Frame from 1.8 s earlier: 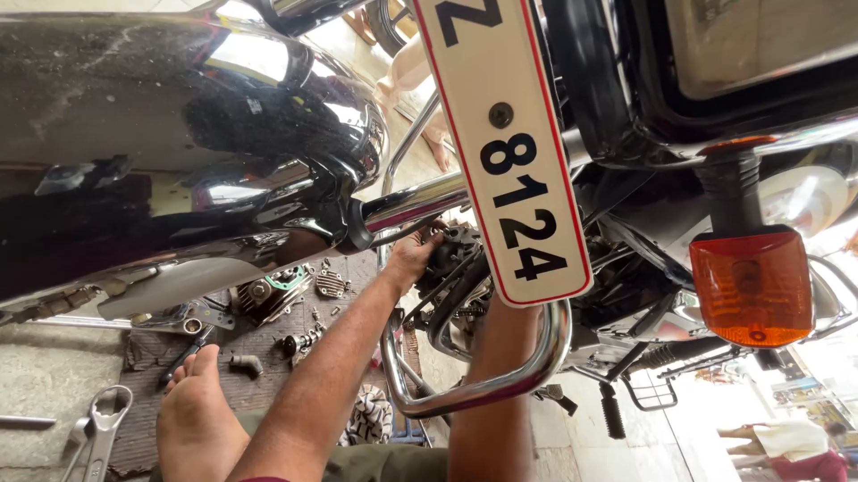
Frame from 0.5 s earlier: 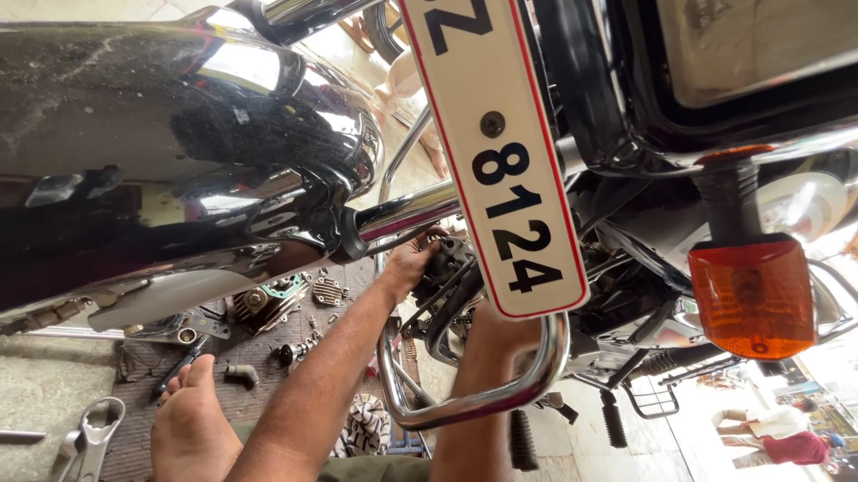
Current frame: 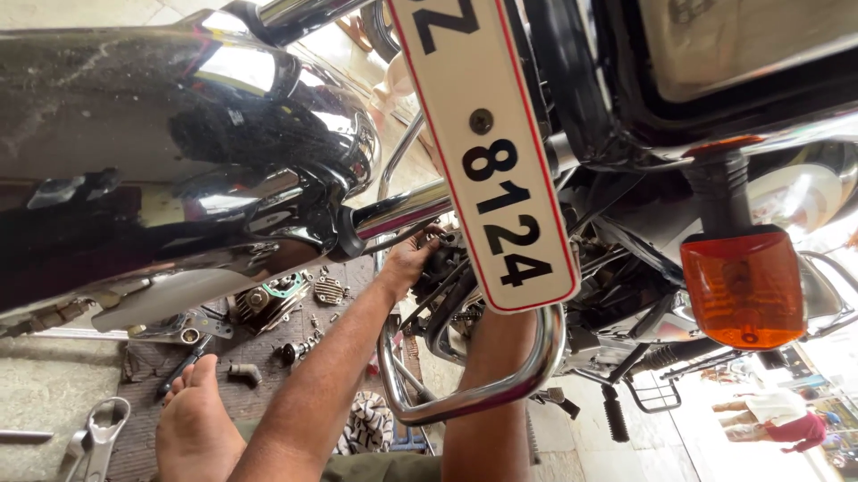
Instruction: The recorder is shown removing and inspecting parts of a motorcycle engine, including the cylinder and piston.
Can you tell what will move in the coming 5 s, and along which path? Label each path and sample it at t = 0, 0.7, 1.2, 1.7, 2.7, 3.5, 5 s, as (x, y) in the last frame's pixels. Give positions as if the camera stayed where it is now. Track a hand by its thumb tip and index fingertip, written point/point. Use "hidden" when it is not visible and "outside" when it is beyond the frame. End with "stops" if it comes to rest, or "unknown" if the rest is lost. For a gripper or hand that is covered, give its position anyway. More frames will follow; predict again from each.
finned engine cylinder block: (441, 264) (434, 265) hidden hidden (487, 256) stops
left hand: (438, 241)/(444, 238) (433, 239)/(440, 234) (433, 246)/(437, 227) (432, 219)/(425, 219) (447, 216)/(433, 208) (461, 209)/(453, 209) (444, 208)/(444, 210)
right hand: (564, 295)/(559, 288) (552, 252)/(546, 241) (555, 292)/(584, 259) (630, 463)/(666, 400) (433, 407)/(433, 363) (417, 398)/(418, 357) (422, 400)/(419, 357)

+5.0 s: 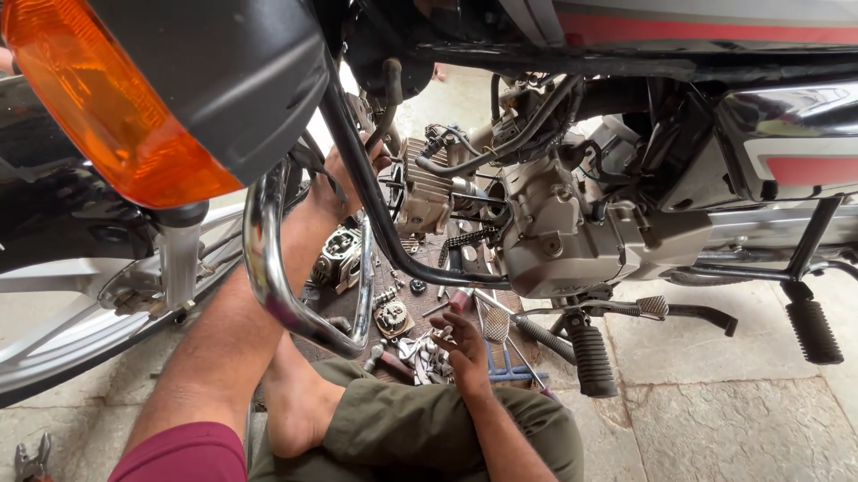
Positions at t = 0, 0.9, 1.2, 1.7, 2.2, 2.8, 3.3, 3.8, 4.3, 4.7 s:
left hand: (379, 154)/(378, 156) (387, 155)/(379, 148) (385, 152)/(384, 141) (389, 139)/(389, 164) (389, 160)/(385, 147) (397, 155)/(398, 144) (396, 151)/(383, 159) (395, 141)/(384, 152) (395, 152)/(392, 151) (390, 143)/(387, 155)
right hand: (454, 358)/(446, 315) (450, 354)/(443, 310) (455, 354)/(449, 310) (449, 346)/(443, 309) (474, 257)/(472, 223) (471, 217)/(473, 194) (472, 215)/(474, 179) (467, 229)/(475, 178) (467, 233)/(476, 179) (467, 246)/(485, 193)

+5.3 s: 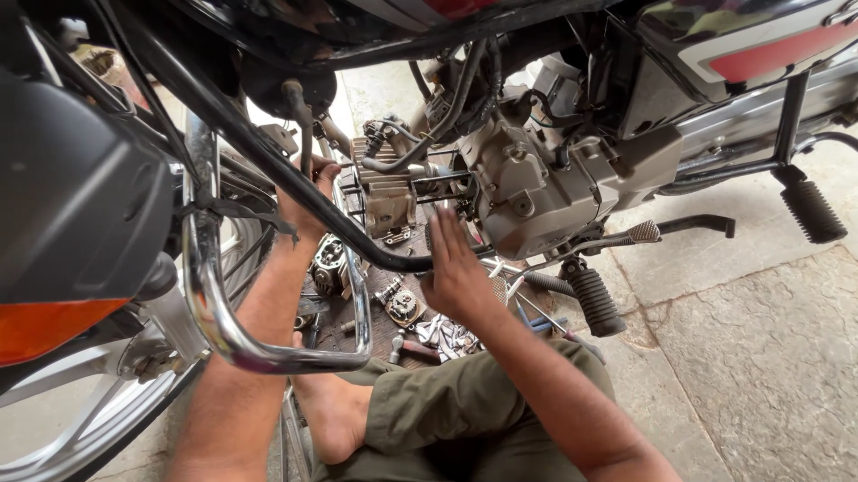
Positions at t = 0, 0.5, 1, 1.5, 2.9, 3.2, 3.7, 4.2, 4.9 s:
left hand: (339, 163)/(336, 166) (321, 153)/(328, 180) (322, 165)/(315, 167) (309, 144)/(303, 183) (320, 151)/(321, 177) (318, 144)/(322, 186) (321, 153)/(324, 182) (326, 161)/(325, 159) (319, 163)/(322, 164)
right hand: (435, 268)/(440, 213) (426, 292)/(429, 248) (424, 295)/(425, 253) (428, 293)/(425, 252) (439, 291)/(433, 253) stops

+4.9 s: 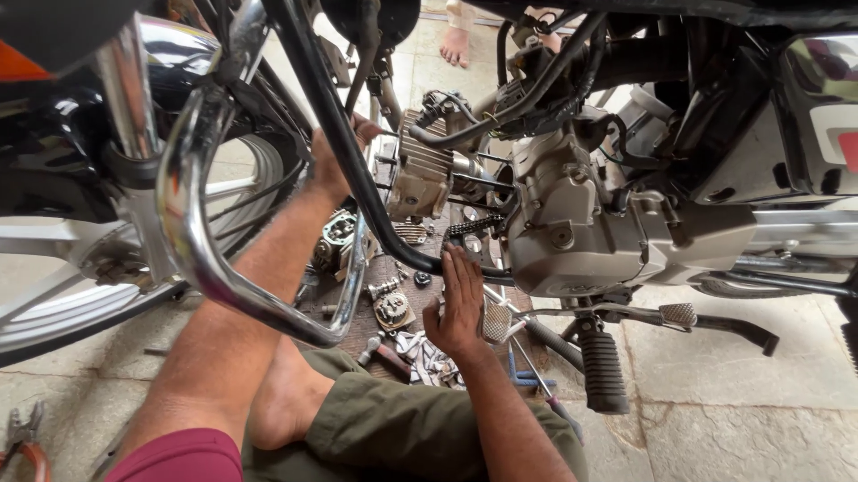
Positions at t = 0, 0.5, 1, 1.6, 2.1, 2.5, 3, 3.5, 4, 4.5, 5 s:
finned engine cylinder block: (422, 166) (422, 166) (429, 171) (408, 149) (402, 156) (409, 152) (375, 159) (365, 184) (329, 192) hidden hidden
left hand: (375, 125)/(378, 129) (354, 111)/(367, 137) (407, 158)/(399, 135) (373, 153)/(377, 155) (353, 148)/(366, 155) (355, 148)/(375, 141) (293, 162)/(307, 183) (348, 186)/(360, 186) (298, 148)/(291, 126) (293, 192)/(300, 172) (373, 208)/(372, 191)
right hand: (442, 299)/(449, 254) (444, 299)/(454, 258) (422, 249)/(453, 202) (394, 254)/(436, 186) (392, 270)/(430, 185) (393, 274)/(417, 193) (390, 274)/(409, 200) (362, 271)/(389, 212) (370, 253)/(395, 213) (371, 264)/(399, 212) (370, 226)/(396, 208)

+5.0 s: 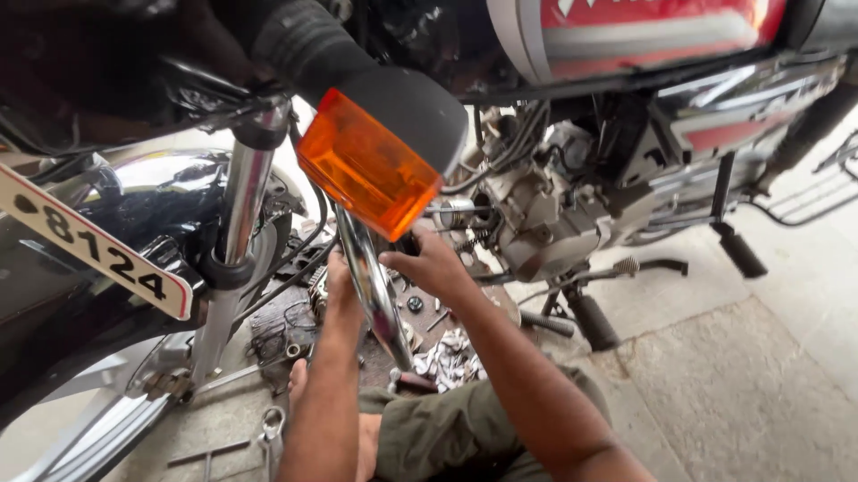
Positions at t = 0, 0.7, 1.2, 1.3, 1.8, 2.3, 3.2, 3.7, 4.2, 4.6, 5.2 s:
finned engine cylinder block: hidden (367, 220) (365, 243) (367, 240) (355, 278) (353, 307) (351, 316) (366, 342) (394, 355) (402, 345) (443, 394)
left hand: (370, 248)/(352, 238) (326, 219)/(344, 220) (349, 244)/(358, 244) (353, 241)/(359, 239) (357, 289)/(325, 280) (362, 323)/(329, 312) (332, 315)/(344, 324) (334, 350)/(354, 331) (366, 351)/(388, 341) (369, 350)/(387, 340) (429, 388)/(443, 369)
right hand: (383, 259)/(394, 240) (404, 290)/(395, 240) (430, 313)/(436, 256) (449, 333)/(453, 279) (499, 411)/(498, 362) (399, 364)/(384, 345) (389, 308)/(368, 311) (384, 315)/(377, 306) (414, 341)/(410, 324) (435, 324)/(425, 326) (474, 370)/(460, 367)

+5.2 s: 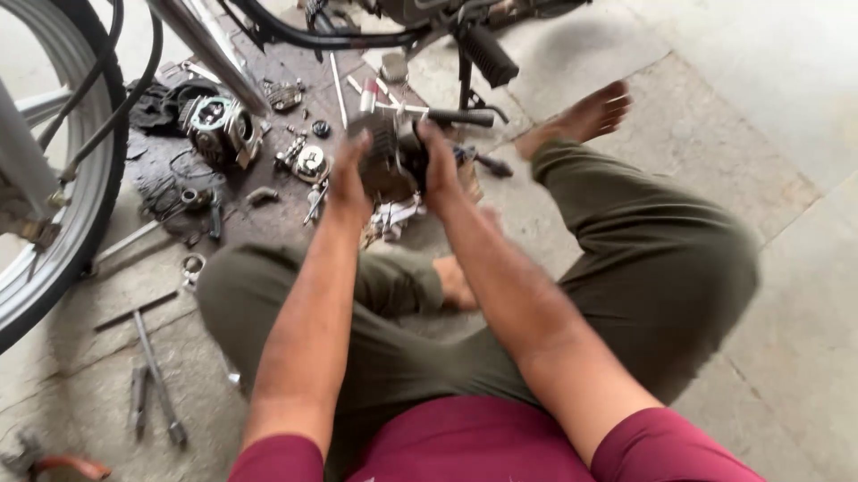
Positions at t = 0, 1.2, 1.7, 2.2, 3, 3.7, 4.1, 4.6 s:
white rag with dark stripes: (393, 218) (417, 175) (434, 170) (498, 146) (421, 179) (401, 213) (402, 224) (417, 221)
left hand: (362, 137)/(379, 121) (376, 164)/(363, 160) (400, 160)/(374, 141) (390, 152)/(362, 137) (392, 152)/(365, 126) (391, 160)/(350, 99) (397, 155)/(352, 88) (387, 150)/(349, 92)
right hand: (423, 131)/(408, 135) (428, 183)/(420, 152) (489, 158)/(487, 159) (598, 111)/(581, 113) (413, 207)/(416, 179) (379, 197)/(374, 202) (373, 211)/(371, 209) (435, 224)/(431, 221)

